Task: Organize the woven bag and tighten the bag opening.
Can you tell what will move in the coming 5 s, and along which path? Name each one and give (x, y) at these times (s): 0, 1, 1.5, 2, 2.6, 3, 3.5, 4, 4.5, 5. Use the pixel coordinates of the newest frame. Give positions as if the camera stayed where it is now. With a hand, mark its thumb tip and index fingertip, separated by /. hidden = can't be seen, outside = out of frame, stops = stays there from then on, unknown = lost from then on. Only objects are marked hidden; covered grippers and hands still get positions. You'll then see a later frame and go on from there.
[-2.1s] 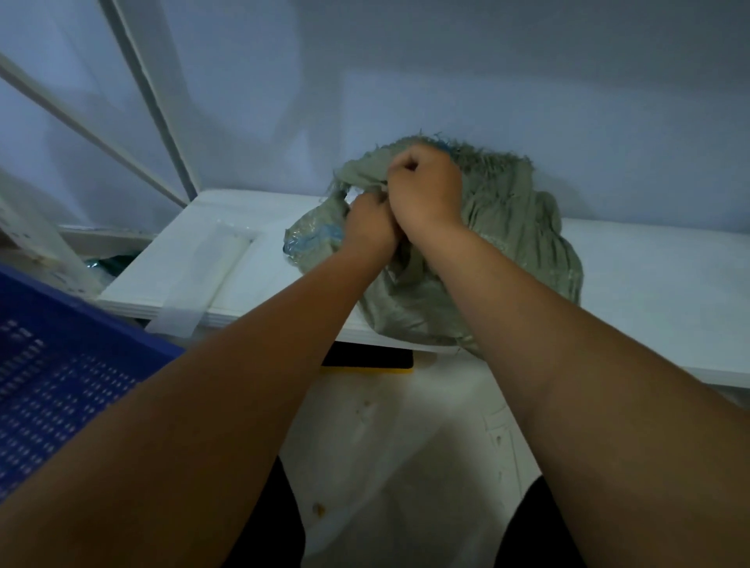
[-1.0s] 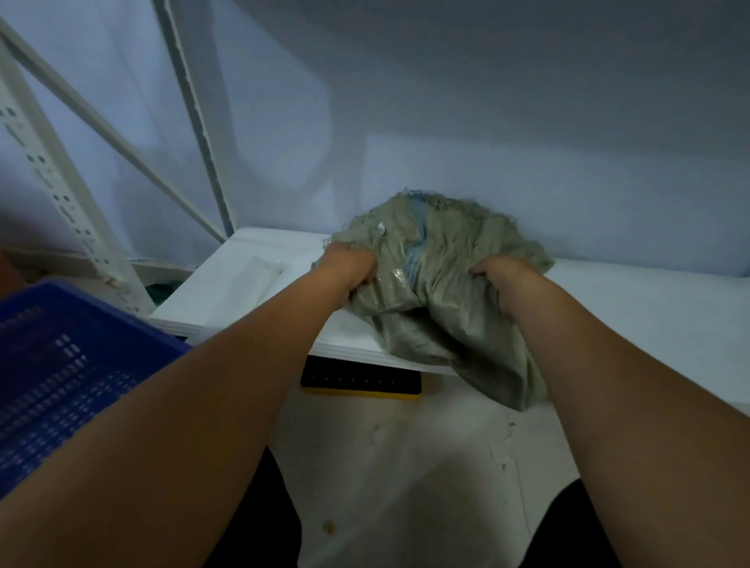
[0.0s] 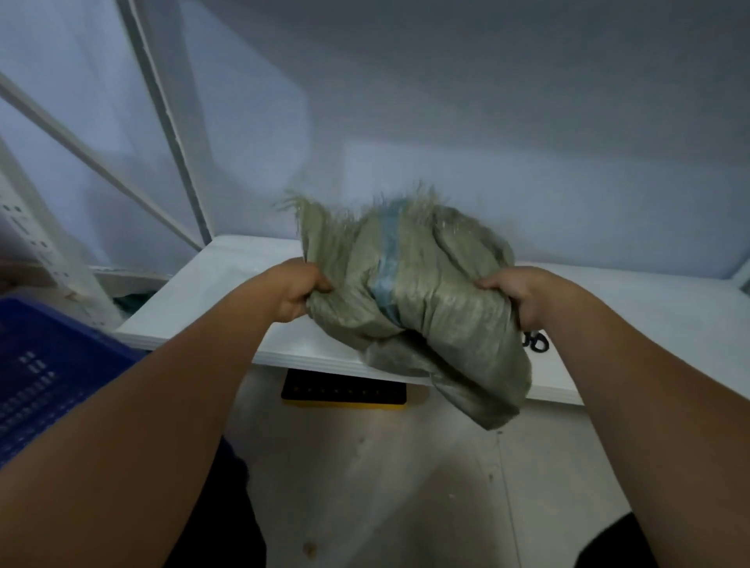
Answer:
green woven sack with blue stripe: (422, 293) (419, 302) (408, 288) (398, 276) (387, 270) (390, 272) (399, 272) (394, 278) (401, 284) (403, 289)
left hand: (326, 288)/(338, 278) (305, 260)/(295, 263) (350, 228)/(330, 229) (318, 167)/(360, 182) (337, 202)/(365, 200) (355, 214)/(383, 218) (402, 204)/(413, 219) (357, 205)/(375, 209) (343, 213)/(346, 219) (297, 220)/(292, 227)
right hand: (466, 285)/(476, 298) (493, 292)/(497, 291) (439, 206)/(432, 199) (343, 239)/(346, 221) (396, 217)/(387, 236) (372, 205)/(354, 214) (387, 235)/(378, 230) (336, 235)/(387, 210) (345, 299)/(338, 275) (402, 321)/(389, 299)

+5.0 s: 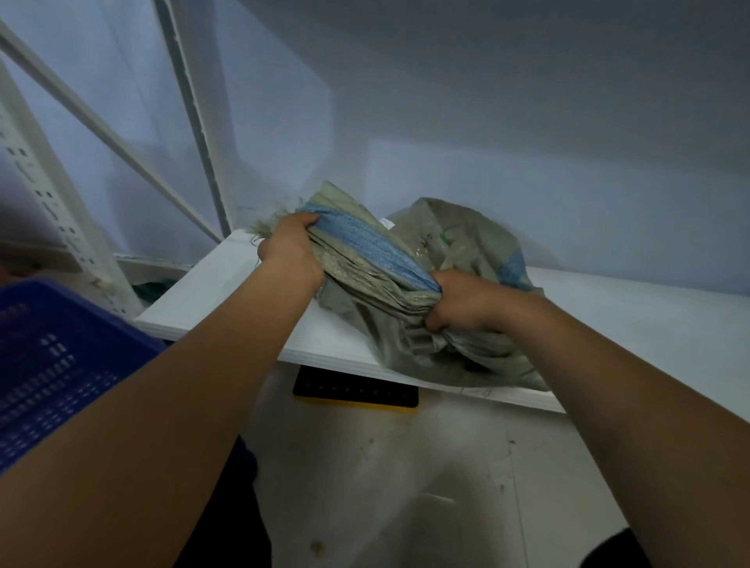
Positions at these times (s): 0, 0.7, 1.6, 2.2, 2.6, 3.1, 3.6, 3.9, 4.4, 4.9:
green woven sack with blue stripe: (428, 293) (431, 290) (433, 306) (449, 299) (449, 294) (459, 292) (431, 287) (436, 292) (440, 290) (439, 285)
left hand: (323, 218)/(316, 224) (416, 336)/(431, 246) (418, 322)/(420, 296) (374, 333)/(377, 317) (313, 339)/(308, 333) (356, 258)/(340, 275) (441, 268)/(430, 242) (437, 298)/(437, 260) (418, 307)/(429, 281) (455, 294)/(450, 273)
right hand: (426, 326)/(413, 302) (422, 303)/(406, 284) (435, 276)/(428, 276) (469, 256)/(470, 249) (493, 255)/(498, 252) (499, 259)/(484, 262) (401, 234)/(383, 250) (389, 247)/(385, 261) (398, 251)/(401, 250) (440, 210)/(432, 205)

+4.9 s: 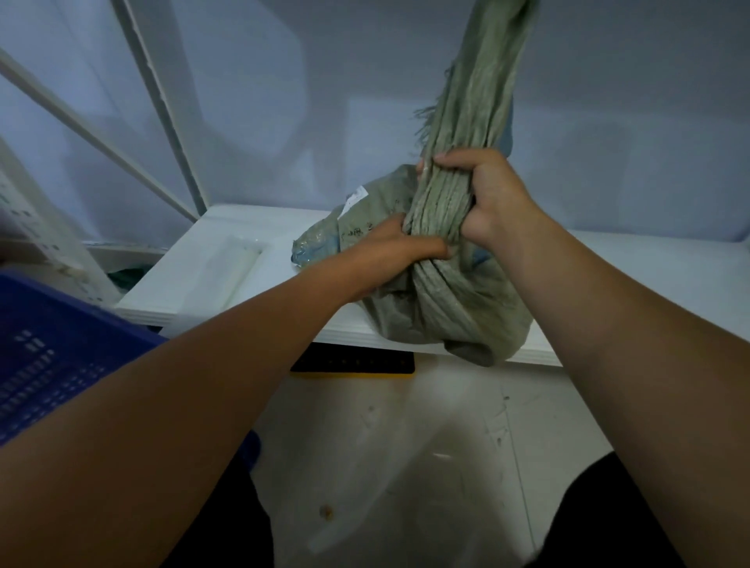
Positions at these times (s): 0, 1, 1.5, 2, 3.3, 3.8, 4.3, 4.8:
green woven sack with blue stripe: (434, 246) (423, 258) (420, 257) (416, 252) (414, 257) (434, 253) (439, 247) (434, 252)
white zip tie: hidden hidden hidden hidden hidden (356, 179) (400, 222) (391, 212)
left hand: (452, 253)/(445, 233) (309, 263)/(304, 265) (301, 305)/(290, 294) (301, 305)/(300, 303) (282, 267)/(284, 278) (331, 205)/(340, 206) (381, 228)/(387, 228) (372, 217)/(384, 214)
right hand: (431, 165)/(422, 160) (417, 212)/(421, 202) (406, 215)/(414, 199) (392, 213)/(399, 199) (398, 211)/(406, 196) (421, 205)/(431, 193) (422, 197)/(427, 190) (407, 199)/(413, 191)

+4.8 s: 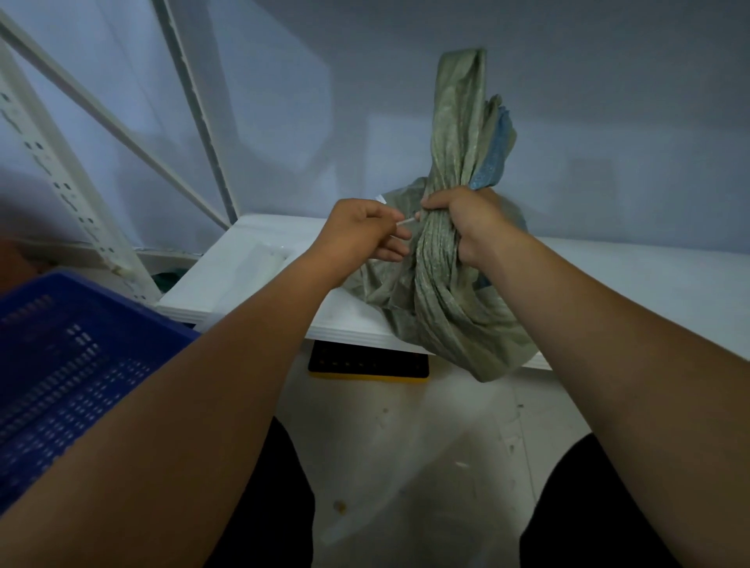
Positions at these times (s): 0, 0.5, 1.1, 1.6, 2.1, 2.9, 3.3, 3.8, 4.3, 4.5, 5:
green woven sack with blue stripe: (445, 258) (451, 256) (450, 256) (446, 260) (441, 257) (437, 258) (439, 258) (432, 258) (422, 260) stops
white zip tie: (405, 220) (410, 215) (416, 219) (412, 226) (408, 213) (411, 212) (412, 207) (384, 212) (441, 207) (437, 205) (412, 181)
left hand: (388, 225)/(399, 222) (397, 215)/(406, 214) (404, 228)/(408, 229) (400, 230)/(424, 221) (406, 215)/(406, 227) (426, 222)/(434, 228) (436, 221)/(439, 233) (419, 220)/(414, 232) (400, 222)/(390, 231) (398, 221)/(389, 231) (391, 222)/(388, 231)
right hand: (420, 208)/(427, 202) (424, 212)/(432, 200) (425, 210)/(439, 197) (419, 217)/(427, 205) (410, 217)/(414, 211) (430, 217)/(438, 207) (424, 207)/(428, 205) (399, 171)/(439, 179) (473, 199)/(482, 197) (454, 209)/(447, 207) (414, 191)/(410, 181)

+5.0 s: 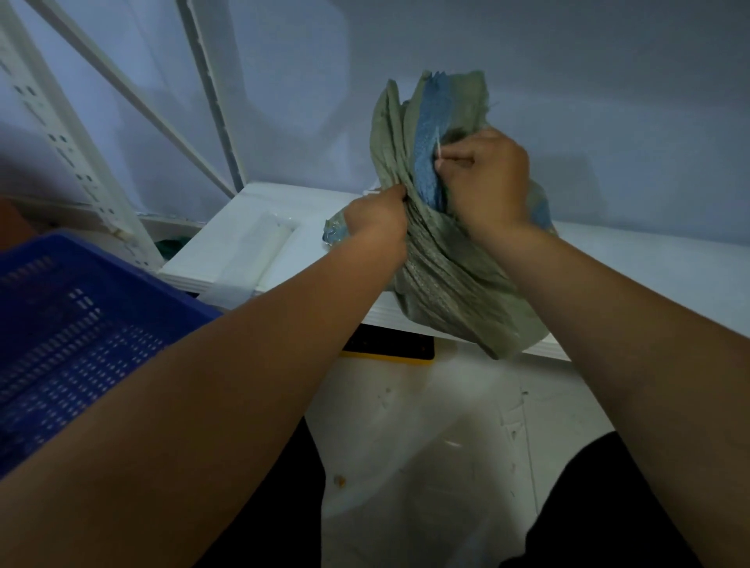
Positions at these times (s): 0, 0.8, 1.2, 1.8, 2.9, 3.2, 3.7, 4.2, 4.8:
white zip tie: (438, 150) (407, 170) (415, 169) (410, 171) (412, 169) (416, 173) (422, 181) (422, 190) (419, 188)
left hand: (411, 196)/(407, 205) (416, 200)/(425, 219) (414, 185)/(420, 207) (409, 179)/(418, 200) (407, 190)/(425, 196) (408, 195)/(423, 204) (417, 180)/(433, 190) (412, 185)/(418, 212) (408, 179)/(429, 190)
right hand: (440, 162)/(436, 150) (422, 171)/(422, 185) (433, 163)/(421, 152) (422, 164)/(417, 172) (427, 167)/(420, 177) (427, 167)/(425, 168) (436, 174)/(423, 156) (426, 169)/(483, 174) (417, 190)/(414, 203)

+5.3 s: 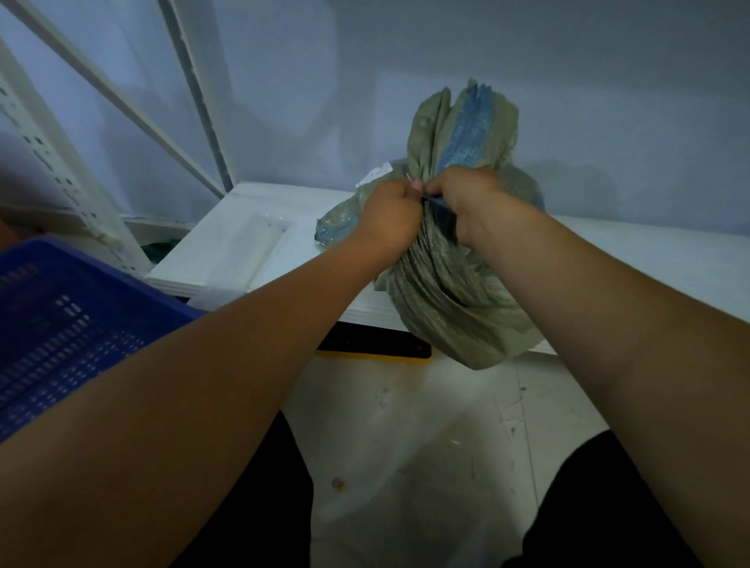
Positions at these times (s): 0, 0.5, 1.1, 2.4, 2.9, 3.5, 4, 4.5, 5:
white zip tie: (424, 196) (429, 210) (426, 209) (400, 196) (406, 189) (414, 194) (409, 199) stops
left hand: (414, 179)/(425, 208) (419, 193)/(414, 219) (417, 197)/(416, 223) (388, 194)/(395, 199) (396, 187)/(408, 189) (408, 198)/(403, 211) (403, 202)/(410, 212) stops
right hand: (421, 195)/(439, 186) (428, 193)/(448, 189) (429, 208)/(439, 206) (412, 198)/(406, 212) (405, 181)/(435, 187) (418, 184)/(436, 189) (411, 181)/(443, 168) (410, 193)/(422, 203) (406, 195)/(429, 208)

